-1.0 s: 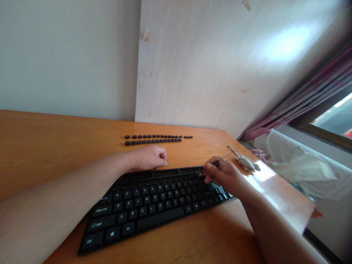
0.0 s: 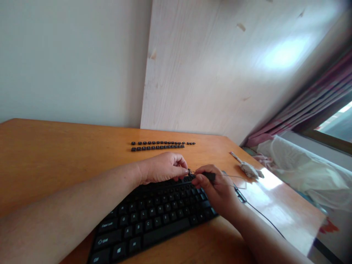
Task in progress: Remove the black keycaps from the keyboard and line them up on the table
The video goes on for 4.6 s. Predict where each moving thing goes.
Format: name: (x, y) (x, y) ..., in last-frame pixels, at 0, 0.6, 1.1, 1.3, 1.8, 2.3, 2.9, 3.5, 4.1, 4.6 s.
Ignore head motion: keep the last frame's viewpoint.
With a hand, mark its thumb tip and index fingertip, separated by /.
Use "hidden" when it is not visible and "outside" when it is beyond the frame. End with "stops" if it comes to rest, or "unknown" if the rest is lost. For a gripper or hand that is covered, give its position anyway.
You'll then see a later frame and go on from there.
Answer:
wire keycap puller with black handle: (210, 177) (208, 180) (199, 180) (198, 179) (200, 147) (194, 146) (194, 147) (194, 146) (195, 146) (211, 154)
wide black keycap: (189, 172) (186, 170) (186, 174) (186, 174) (193, 147) (188, 146) stops
left hand: (189, 173)/(187, 173) (183, 172)/(182, 170) (183, 174)/(183, 172) (185, 173)/(184, 171) (182, 170)/(179, 170) (181, 172)/(178, 173) (182, 172)/(178, 173) (181, 172)/(177, 172) (179, 175)/(178, 176) (179, 178)/(178, 181)
right hand: (199, 177)/(197, 174) (199, 180)/(194, 172) (190, 181)/(187, 173) (191, 178)/(187, 173) (196, 149)/(195, 147) (192, 147)/(190, 145) (191, 148)/(190, 145) (191, 148)/(190, 145) (191, 148)/(191, 145) (205, 154)/(202, 152)

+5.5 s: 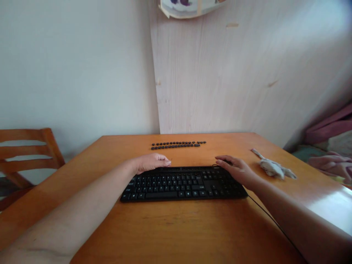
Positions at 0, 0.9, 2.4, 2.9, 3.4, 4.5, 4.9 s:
wire keycap puller with black handle: (224, 161) hidden hidden (261, 150) (238, 155) (233, 159) (242, 157)

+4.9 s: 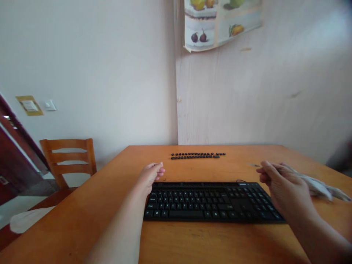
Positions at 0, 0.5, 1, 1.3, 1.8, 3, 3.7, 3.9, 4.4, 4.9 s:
wire keycap puller with black handle: (272, 169) (276, 167) (274, 172) (270, 173) (268, 173) (256, 169) (208, 162) (188, 169) (166, 180) (165, 181)
left hand: (163, 164)/(162, 168) (163, 164)/(163, 168) (161, 164)/(162, 168) (150, 161)/(158, 166) (148, 160)/(159, 164) (152, 158)/(163, 164) (154, 158)/(164, 164) stops
right hand: (263, 164)/(261, 168) (275, 162)/(274, 167) (275, 166)/(274, 169) (269, 168)/(268, 170) (267, 167)/(265, 169) (254, 169)/(254, 168) (204, 160)/(206, 162) (180, 171)/(183, 172) (161, 186)/(162, 184) (160, 188)/(161, 186)

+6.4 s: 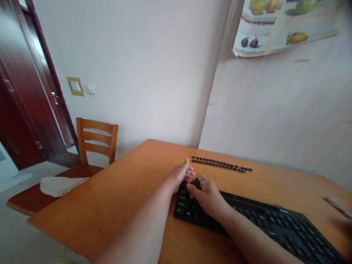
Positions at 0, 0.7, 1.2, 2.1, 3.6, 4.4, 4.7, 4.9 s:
wire keycap puller with black handle: (196, 183) (195, 184) (196, 183) (211, 173) (203, 174) (198, 166) stops
black Tab keycap: (183, 191) (183, 191) (183, 191) (196, 175) (196, 172) (195, 163) stops
left hand: (187, 159)/(193, 170) (188, 160)/(193, 171) (189, 161)/(193, 171) (196, 164)/(196, 172) (194, 169)/(195, 170) (187, 162)/(185, 164) stops
right hand: (188, 184)/(190, 186) (188, 188)/(189, 188) (189, 186)/(188, 186) (205, 171)/(205, 173) (199, 174)/(199, 173) (197, 165)/(197, 165) stops

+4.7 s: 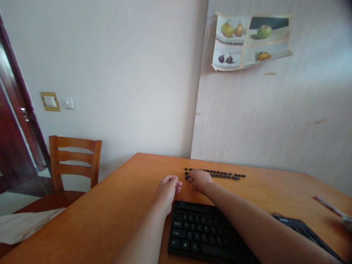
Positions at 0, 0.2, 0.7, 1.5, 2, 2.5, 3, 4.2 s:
wire keycap puller with black handle: (192, 180) (192, 180) (193, 179) (201, 188) (193, 201) (193, 203) (204, 193) (219, 179)
small square black keycap: hidden hidden hidden (185, 219) (185, 219) (185, 219) (188, 207) (189, 187)
left hand: (179, 177)/(178, 179) (178, 178)/(178, 179) (178, 177)/(178, 180) (180, 179)/(181, 181) (181, 179)/(181, 181) (183, 181)/(184, 184) (186, 183)/(187, 187) (187, 181)/(187, 183)
right hand: (190, 179)/(191, 179) (190, 179)/(191, 179) (190, 180)/(191, 179) (190, 194)/(191, 197) (185, 205)/(188, 214) (183, 206)/(187, 214) (193, 191)/(197, 203) (211, 173)/(206, 176)

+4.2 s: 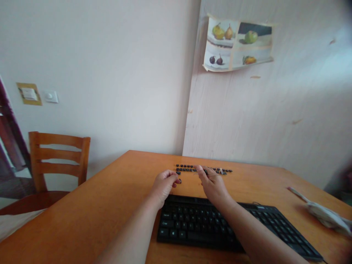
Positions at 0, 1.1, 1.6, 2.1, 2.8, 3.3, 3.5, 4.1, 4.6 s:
wire keycap puller with black handle: (207, 173) (185, 178) (185, 178) (183, 176) (182, 176) (183, 176) (184, 175) (185, 176) (193, 169)
small square black keycap: (179, 181) (180, 182) (179, 183) (176, 176) (176, 178) (175, 176) (176, 175) (177, 174) (186, 170)
right hand: (199, 168)/(195, 171) (183, 182)/(182, 183) (182, 184)/(181, 182) (179, 179)/(178, 178) (178, 180)/(177, 179) (178, 177)/(176, 176) (179, 177)/(176, 172) (181, 178)/(178, 175) (188, 172)/(188, 171)

